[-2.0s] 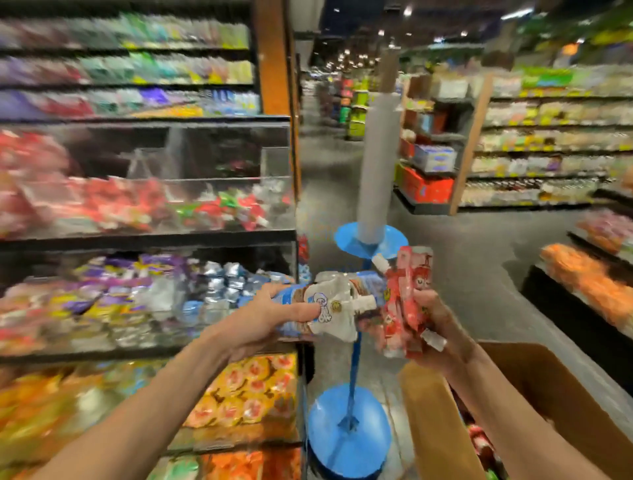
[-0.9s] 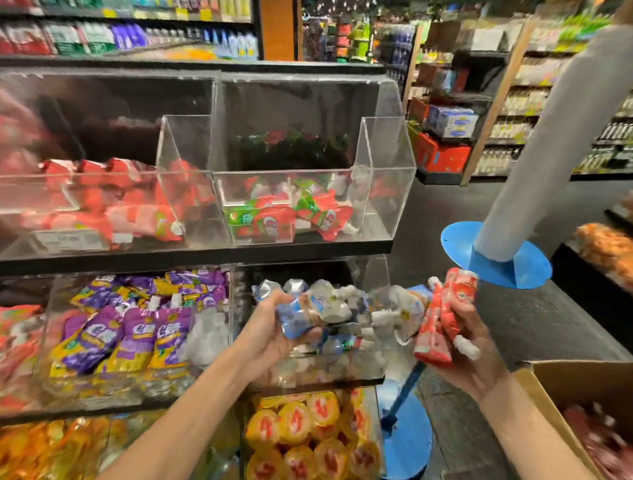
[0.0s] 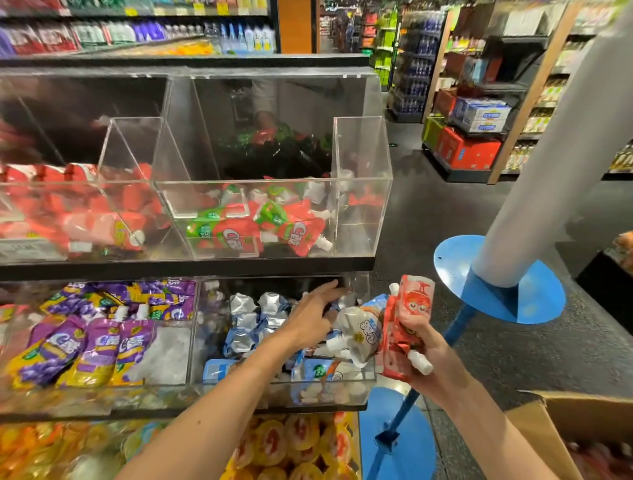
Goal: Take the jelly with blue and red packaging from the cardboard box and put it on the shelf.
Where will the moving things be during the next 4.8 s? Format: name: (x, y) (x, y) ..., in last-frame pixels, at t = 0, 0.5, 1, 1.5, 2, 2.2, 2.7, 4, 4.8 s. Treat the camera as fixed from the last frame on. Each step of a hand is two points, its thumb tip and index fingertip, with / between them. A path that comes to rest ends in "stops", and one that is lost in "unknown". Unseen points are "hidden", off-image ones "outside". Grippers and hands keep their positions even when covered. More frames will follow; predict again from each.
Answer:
blue and white jelly pouch: (361, 328) (317, 354) (304, 309) (311, 310) hidden hidden hidden hidden hidden
red jelly pouch with cartoon face: (414, 313) (372, 328) (385, 321) (366, 315) (310, 317) (231, 307) outside (68, 139) (81, 171)
red jelly pouch: (393, 338) (348, 356) (357, 351) (342, 348) (284, 358) (205, 355) outside outside outside
left hand: (334, 312)/(348, 289) (331, 343)/(337, 330) (297, 313)/(305, 294) (286, 308)/(306, 290) (272, 314)/(282, 336) (192, 310)/(221, 333) outside outside outside
right hand: (396, 319)/(377, 313) (345, 337)/(337, 331) (359, 332)/(348, 325) (345, 325)/(336, 324) (284, 327)/(274, 330) (198, 318)/(196, 323) outside (54, 148)/(67, 119) (48, 177)/(75, 132)

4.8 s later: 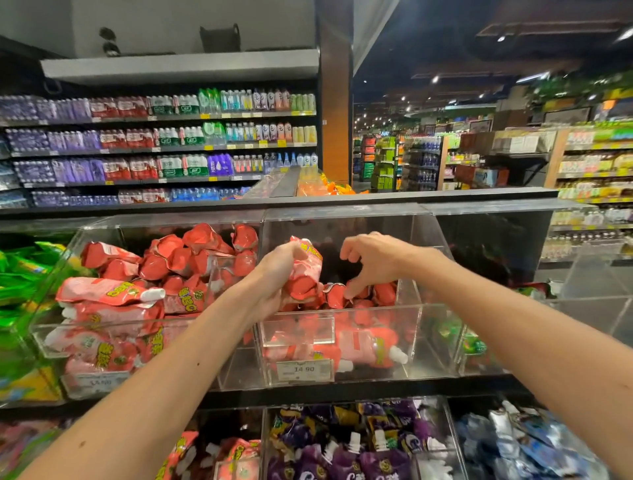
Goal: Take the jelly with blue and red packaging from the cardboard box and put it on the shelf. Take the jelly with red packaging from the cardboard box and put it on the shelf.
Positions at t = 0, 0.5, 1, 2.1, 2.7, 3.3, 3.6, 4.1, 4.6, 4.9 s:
red jelly pouch: (304, 269) (377, 234) (382, 291) hidden hidden hidden hidden hidden hidden hidden
left hand: (306, 260)/(315, 266) (372, 223)/(376, 232) (407, 268)/(393, 276) outside outside outside outside outside outside outside
right hand: (344, 299)/(343, 257) (380, 243)/(393, 245) (417, 250)/(410, 245) outside outside outside outside outside outside outside

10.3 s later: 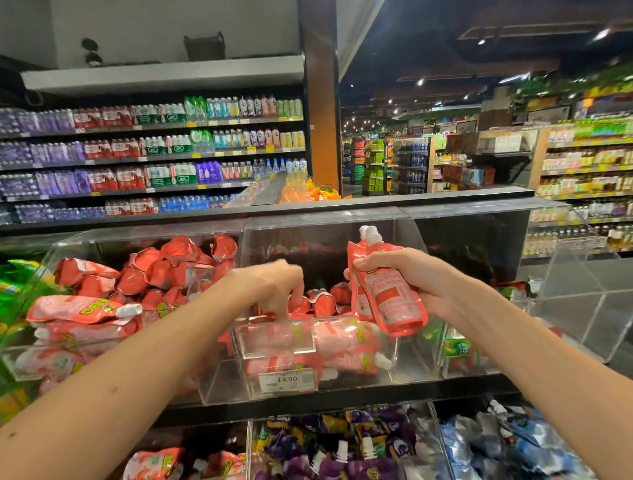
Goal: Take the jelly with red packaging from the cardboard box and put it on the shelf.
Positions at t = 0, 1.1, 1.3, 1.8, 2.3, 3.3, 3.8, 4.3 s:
bunch of red jelly pouches: (386, 285) (325, 268) (314, 269) (296, 284) (288, 282) hidden hidden hidden
left hand: (283, 313)/(293, 306) (300, 262)/(294, 258) (294, 292)/(280, 276) (282, 292)/(270, 273) (285, 283)/(277, 270) outside outside outside
right hand: (353, 271)/(350, 264) (323, 274)/(328, 260) (304, 252)/(318, 254) (291, 290)/(289, 287) (289, 281)/(300, 260) outside outside outside

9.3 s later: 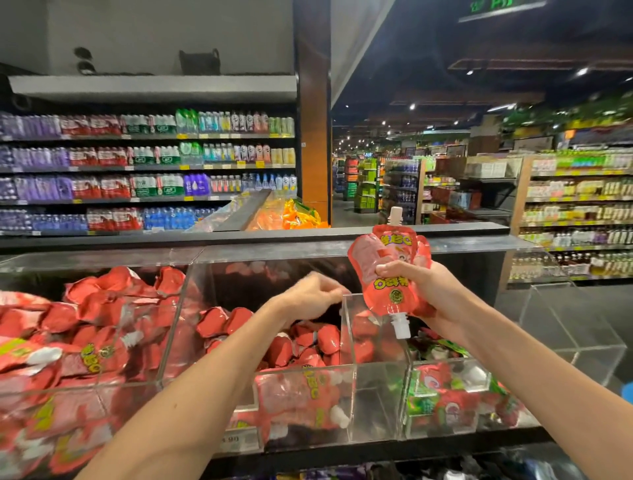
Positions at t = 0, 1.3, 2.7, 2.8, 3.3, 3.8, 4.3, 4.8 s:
red jelly pouch with yellow lettering: (383, 278) (289, 318) (287, 324) (287, 324) hidden hidden hidden hidden
bunch of red jelly pouches: (402, 249) (366, 272) (354, 270) (352, 273) (333, 306) (342, 317) hidden hidden
left hand: (348, 290)/(351, 303) (299, 330)/(301, 306) (305, 294)/(313, 286) (308, 295)/(314, 286) (316, 321)/(318, 301) (320, 310)/(318, 296) outside outside
right hand: (377, 274)/(375, 259) (346, 275)/(348, 267) (345, 270)/(360, 261) (347, 276)/(355, 266) (316, 292)/(337, 303) (348, 299)/(345, 276) outside unknown

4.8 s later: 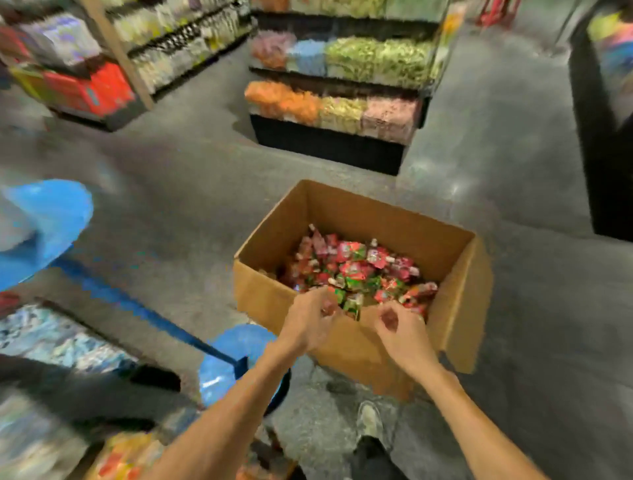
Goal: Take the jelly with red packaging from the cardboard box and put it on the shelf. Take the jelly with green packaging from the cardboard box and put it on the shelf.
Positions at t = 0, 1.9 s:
left hand: (336, 315)/(335, 313) (334, 280)/(333, 266)
right hand: (374, 320)/(373, 321) (369, 292)/(408, 296)

